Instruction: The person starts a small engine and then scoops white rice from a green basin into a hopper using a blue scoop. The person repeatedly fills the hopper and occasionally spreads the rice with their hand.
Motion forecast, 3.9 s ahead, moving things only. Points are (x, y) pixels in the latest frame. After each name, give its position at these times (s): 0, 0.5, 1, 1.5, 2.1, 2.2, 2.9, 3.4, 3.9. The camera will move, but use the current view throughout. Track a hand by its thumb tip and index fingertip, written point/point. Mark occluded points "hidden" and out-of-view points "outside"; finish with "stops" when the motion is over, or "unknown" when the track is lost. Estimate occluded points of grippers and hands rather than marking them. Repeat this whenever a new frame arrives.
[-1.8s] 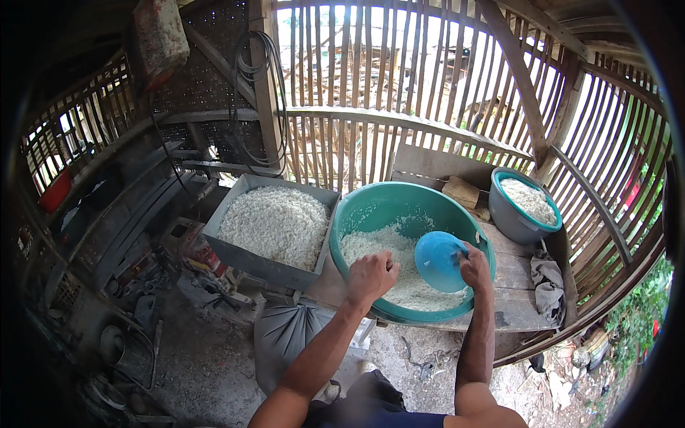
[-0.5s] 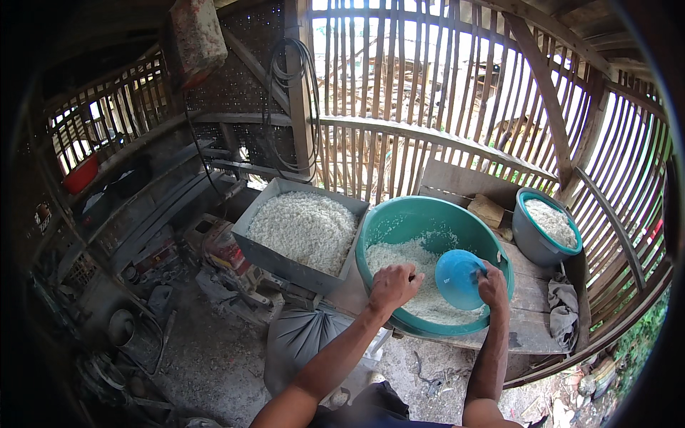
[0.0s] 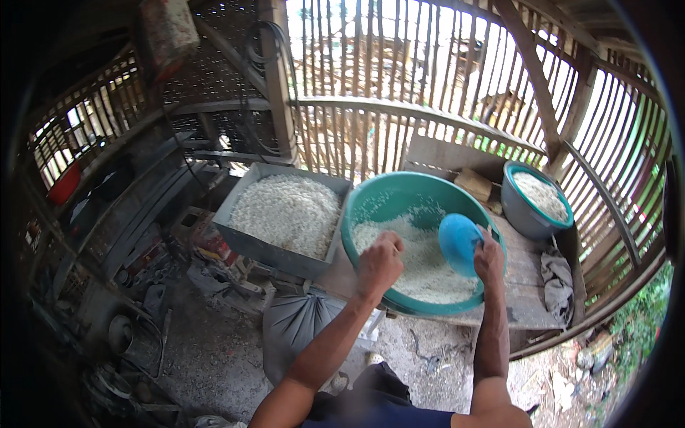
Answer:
blue plastic scoop: (460, 244) (441, 229) (408, 213) (460, 252) (403, 239) (409, 246) (437, 262) (434, 248) (344, 166)
left hand: (392, 250)/(397, 249) (396, 269)/(398, 269) (391, 272)/(395, 273) (388, 277)/(392, 276) (383, 272)/(389, 274) (384, 274)/(390, 275) (383, 268)/(386, 268) (379, 274)/(386, 270) (356, 278)/(355, 263)
right hand: (479, 242)/(478, 228) (443, 221)/(444, 218) (414, 207)/(409, 202) (458, 240)/(457, 239) (420, 236)/(415, 231) (425, 236)/(416, 229) (429, 256)/(425, 260) (439, 238)/(431, 240) (362, 153)/(351, 152)

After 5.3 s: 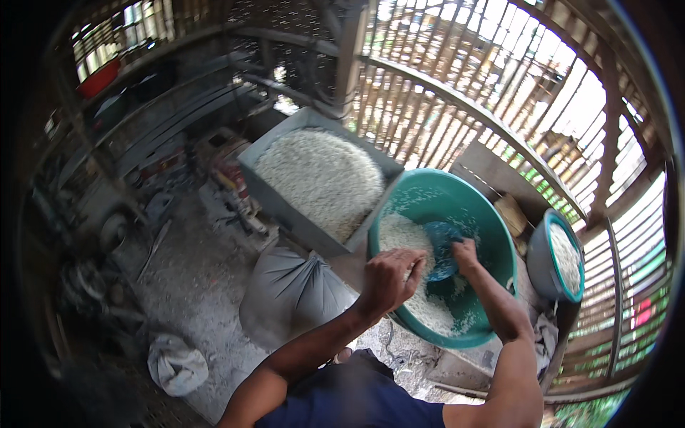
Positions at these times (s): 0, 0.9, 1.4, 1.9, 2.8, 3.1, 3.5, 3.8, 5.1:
blue plastic scoop: (440, 250) (462, 222) (374, 103) (393, 100) (467, 285) (474, 280) (469, 282) (465, 280) (428, 238)
left hand: (419, 260)/(422, 252) (419, 264)/(420, 252) (360, 275)/(360, 265) (362, 281)/(363, 273) (436, 275)/(433, 268) (434, 275)/(431, 269) (431, 268)/(427, 263) (425, 241)/(423, 231) (403, 227)/(398, 209)
right hand: (452, 245)/(447, 243) (472, 227)/(459, 221) (406, 97)/(395, 75) (427, 94)/(417, 73) (489, 286)/(487, 267) (496, 285)/(496, 268) (490, 283)/(491, 267) (484, 279)/(488, 261) (442, 250)/(438, 234)

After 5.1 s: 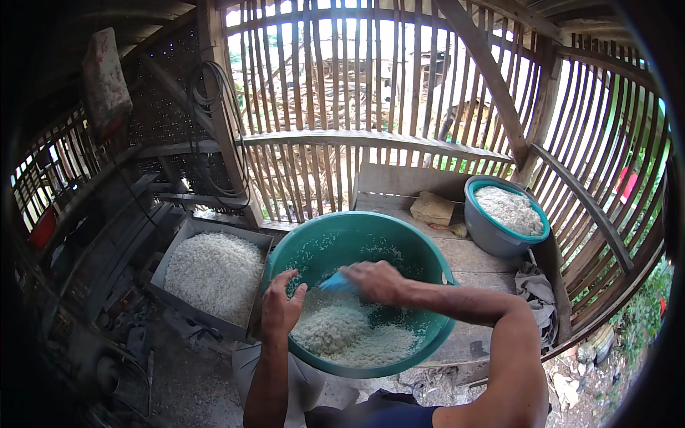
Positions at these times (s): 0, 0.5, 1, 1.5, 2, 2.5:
blue plastic scoop: (340, 282) (367, 290) (410, 296) (368, 317) (378, 277) (232, 198)
left hand: (303, 287)/(293, 272) (305, 288)/(295, 275) (311, 306)/(308, 294) (308, 310)/(312, 303) (291, 332)/(294, 323) (265, 338)/(262, 328)
right hand: (359, 285)/(348, 274) (373, 283)/(371, 280) (407, 286)/(405, 282) (372, 315)/(365, 315) (394, 280)/(389, 273) (256, 193)/(244, 174)

